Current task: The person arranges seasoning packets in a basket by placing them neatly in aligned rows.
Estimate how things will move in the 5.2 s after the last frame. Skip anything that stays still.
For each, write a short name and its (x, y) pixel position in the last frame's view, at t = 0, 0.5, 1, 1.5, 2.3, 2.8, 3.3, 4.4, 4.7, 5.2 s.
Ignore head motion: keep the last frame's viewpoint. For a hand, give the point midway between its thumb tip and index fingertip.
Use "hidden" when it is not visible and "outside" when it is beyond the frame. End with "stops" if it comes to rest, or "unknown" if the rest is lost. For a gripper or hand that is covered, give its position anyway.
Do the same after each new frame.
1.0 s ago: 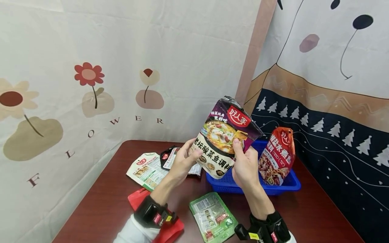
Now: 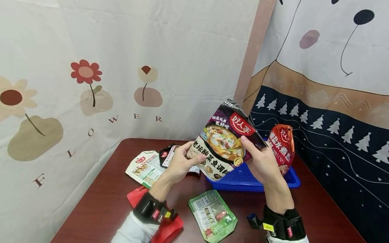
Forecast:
purple and cream seasoning packet: (225, 142) (227, 143) (244, 140) (255, 142) (260, 148) (262, 152) stops
left hand: (206, 150) (209, 152) (211, 154) (226, 183) (229, 185) (228, 185) (228, 186) (228, 186) (228, 186) (219, 177)
right hand: (243, 132) (246, 127) (265, 125) (273, 128) (274, 142) (276, 143) (271, 144) (273, 133) (257, 139) (232, 161)

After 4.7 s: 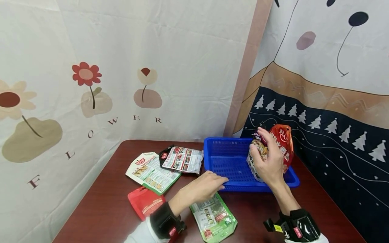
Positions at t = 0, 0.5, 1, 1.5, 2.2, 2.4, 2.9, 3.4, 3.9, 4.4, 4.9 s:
black and red seasoning packet: (182, 160) (182, 160) (182, 160) (182, 160) (182, 160) (182, 160) (184, 160) (183, 160) (185, 157) (183, 149) (184, 143)
left hand: (228, 186) (219, 177) (187, 147) (173, 140) (165, 145) (167, 149) (170, 154) (167, 154) (169, 144) (171, 134) (178, 127)
right hand: (256, 139) (232, 161) (219, 180) (221, 189) stops

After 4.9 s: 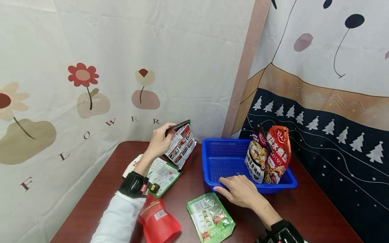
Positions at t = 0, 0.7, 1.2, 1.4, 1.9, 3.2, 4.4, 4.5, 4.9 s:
black and red seasoning packet: (180, 145) (179, 149) (187, 160) (191, 161) (194, 162) (212, 139) (205, 132) (206, 134) (213, 141)
left hand: (176, 128) (179, 128) (188, 137) (192, 139) (196, 140) (204, 152) (200, 146) stops
right hand: (221, 191) (220, 191) (214, 175) (212, 164) (208, 160) (224, 140) (231, 137) (227, 141) (220, 144)

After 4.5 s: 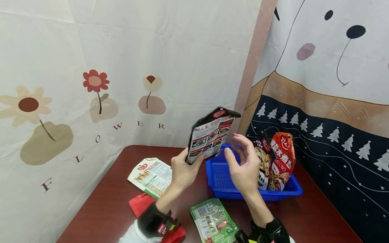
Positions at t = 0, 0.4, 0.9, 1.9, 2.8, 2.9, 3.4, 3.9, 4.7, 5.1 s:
black and red seasoning packet: (211, 137) (218, 144) (223, 143) (228, 142) (254, 139) (255, 139) (257, 143) (258, 149) (258, 159) (258, 162)
left hand: (205, 150) (205, 152) (207, 157) (216, 159) (233, 185) (235, 188) (234, 192) stops
right hand: (232, 145) (224, 147) (224, 147) (243, 138) (269, 134) (269, 134) (269, 138) (268, 145) (266, 160) (264, 162)

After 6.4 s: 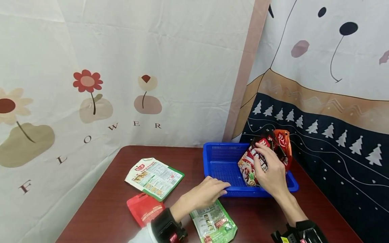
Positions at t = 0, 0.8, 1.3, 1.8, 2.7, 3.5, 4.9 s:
white and green seasoning packet: (154, 179) (154, 179) (154, 179) (154, 179) (155, 179) (158, 176) (175, 167)
left hand: (231, 191) (203, 171) (158, 155) (139, 158) (136, 169) (142, 165) (169, 144)
right hand: (257, 154) (232, 170) (219, 185) (217, 190) (221, 194) stops

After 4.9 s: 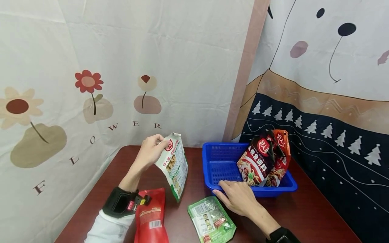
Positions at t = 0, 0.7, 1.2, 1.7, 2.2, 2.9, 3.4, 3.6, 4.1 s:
white and green seasoning packet: (174, 165) (178, 164) (193, 165) (198, 167) (201, 167) (212, 165) (244, 149) (248, 148) (248, 150)
left hand: (168, 144) (175, 144) (187, 142) (196, 145) (200, 147) (200, 148) (218, 169) (225, 181) (228, 189)
right hand: (220, 194) (216, 190) (202, 170) (202, 162) (204, 163) (224, 157) (261, 140) (266, 138) (262, 140)

